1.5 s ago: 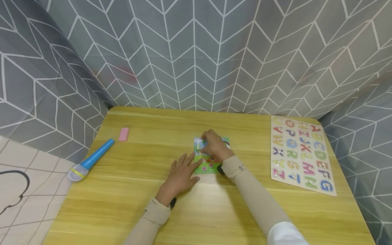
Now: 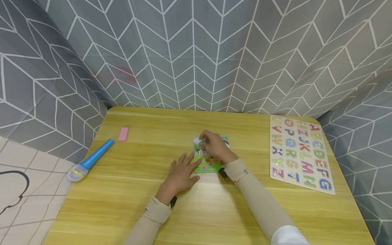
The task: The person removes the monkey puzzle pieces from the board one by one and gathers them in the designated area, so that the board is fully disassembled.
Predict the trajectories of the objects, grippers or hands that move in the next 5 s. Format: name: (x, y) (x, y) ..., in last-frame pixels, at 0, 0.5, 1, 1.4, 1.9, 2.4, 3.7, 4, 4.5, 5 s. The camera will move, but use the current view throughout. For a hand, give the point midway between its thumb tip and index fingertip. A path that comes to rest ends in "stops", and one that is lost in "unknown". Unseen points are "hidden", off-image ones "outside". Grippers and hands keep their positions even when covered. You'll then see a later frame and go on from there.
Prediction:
jigsaw piece with cloud and leaves: (200, 143) (219, 138) (232, 140) stops
right hand: (198, 142) (217, 135) (231, 135) (230, 135) (230, 136) (231, 137) (212, 154) stops

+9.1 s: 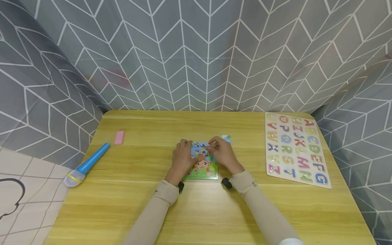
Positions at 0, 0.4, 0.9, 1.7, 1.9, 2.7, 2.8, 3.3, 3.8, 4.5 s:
jigsaw piece with branch and monkey tail: (203, 148) (222, 143) (237, 140) stops
left hand: (194, 151) (195, 151) (195, 151) (195, 151) (195, 151) (194, 151) (194, 152) (194, 160) stops
right hand: (206, 146) (224, 139) (241, 137) (244, 137) (243, 137) (240, 137) (240, 137) (235, 136) (215, 144) (202, 157)

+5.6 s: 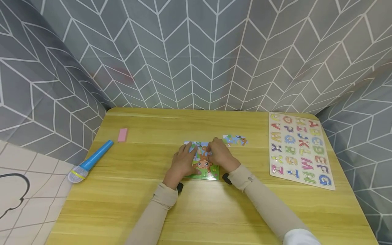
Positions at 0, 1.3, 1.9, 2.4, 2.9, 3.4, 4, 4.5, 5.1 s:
jigsaw piece with branch end: (209, 148) (210, 147) (210, 148) (210, 149) (210, 152) (213, 150) (231, 144) (246, 141) (254, 141)
right hand: (205, 157) (205, 149) (207, 150) (207, 154) (205, 157) (206, 152) (227, 143) (244, 137) (253, 138)

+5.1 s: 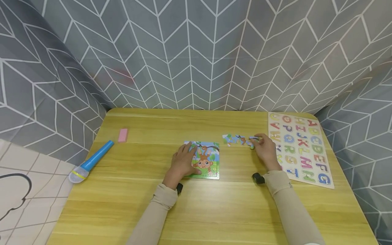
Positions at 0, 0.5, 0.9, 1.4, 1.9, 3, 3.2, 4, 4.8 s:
right hand: (253, 137) (253, 138) (251, 138) (251, 138) (251, 138) (250, 138) (245, 140) (217, 153) (205, 160)

